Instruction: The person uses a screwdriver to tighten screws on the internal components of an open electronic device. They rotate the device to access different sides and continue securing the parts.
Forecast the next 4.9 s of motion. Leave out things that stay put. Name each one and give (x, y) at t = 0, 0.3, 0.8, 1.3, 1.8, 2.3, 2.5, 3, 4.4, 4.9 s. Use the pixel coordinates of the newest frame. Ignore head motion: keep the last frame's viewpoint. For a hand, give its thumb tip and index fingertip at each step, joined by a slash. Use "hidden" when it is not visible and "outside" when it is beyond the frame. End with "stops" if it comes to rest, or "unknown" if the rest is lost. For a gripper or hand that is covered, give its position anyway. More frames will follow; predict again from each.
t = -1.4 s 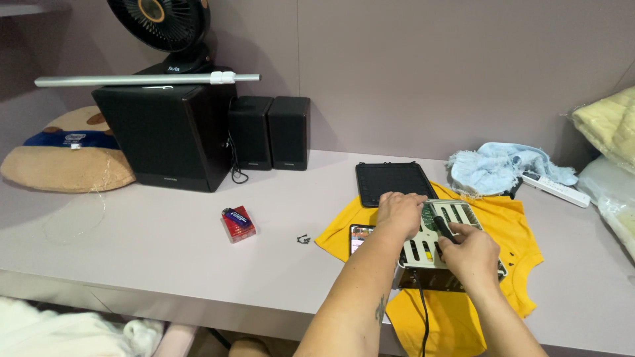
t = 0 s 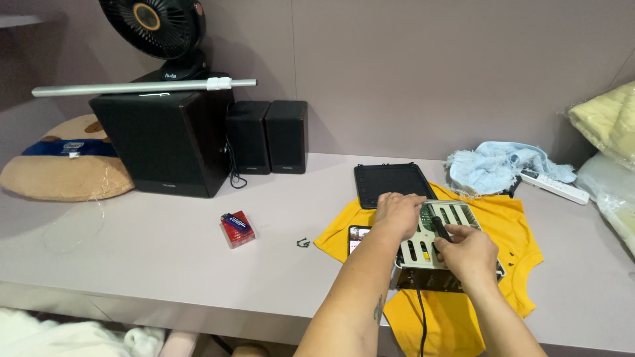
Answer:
black-handled screwdriver: (440, 228) (441, 228) (436, 226) (438, 226) (444, 227) (523, 229) (539, 235) (542, 224) (484, 205) (489, 213)
small dark screw: hidden hidden hidden hidden hidden hidden hidden hidden (450, 177) (463, 177)
left hand: (418, 205)/(423, 199) (417, 205)/(423, 199) (417, 206)/(424, 200) (416, 205)/(424, 197) (421, 204)/(426, 199) (492, 220)/(485, 221) (487, 237)/(493, 231) (493, 230)/(498, 227) (451, 175)/(447, 169) (467, 177)/(460, 170)
right hand: (443, 243)/(452, 229) (438, 241)/(451, 229) (442, 233)/(442, 228) (435, 236)/(441, 231) (446, 242)/(453, 230) (533, 243)/(529, 238) (548, 250)/(549, 241) (548, 240)/(552, 235) (496, 224)/(501, 218) (491, 231)/(496, 223)

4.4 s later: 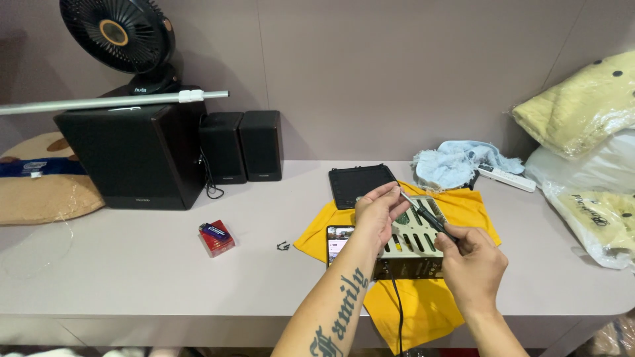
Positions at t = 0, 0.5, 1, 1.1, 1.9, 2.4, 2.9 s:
black-handled screwdriver: (430, 218) (437, 225) (452, 226) (453, 225) (438, 226) stops
left hand: (400, 190)/(397, 184) (415, 191)/(410, 184) (423, 198)/(416, 182) (418, 197)/(415, 182) (405, 213)/(409, 202) stops
right hand: (442, 237)/(446, 230) (439, 243)/(444, 234) (457, 242)/(464, 238) (457, 239)/(463, 236) (449, 239)/(454, 231) (444, 240)/(449, 232) (441, 238)/(452, 230)

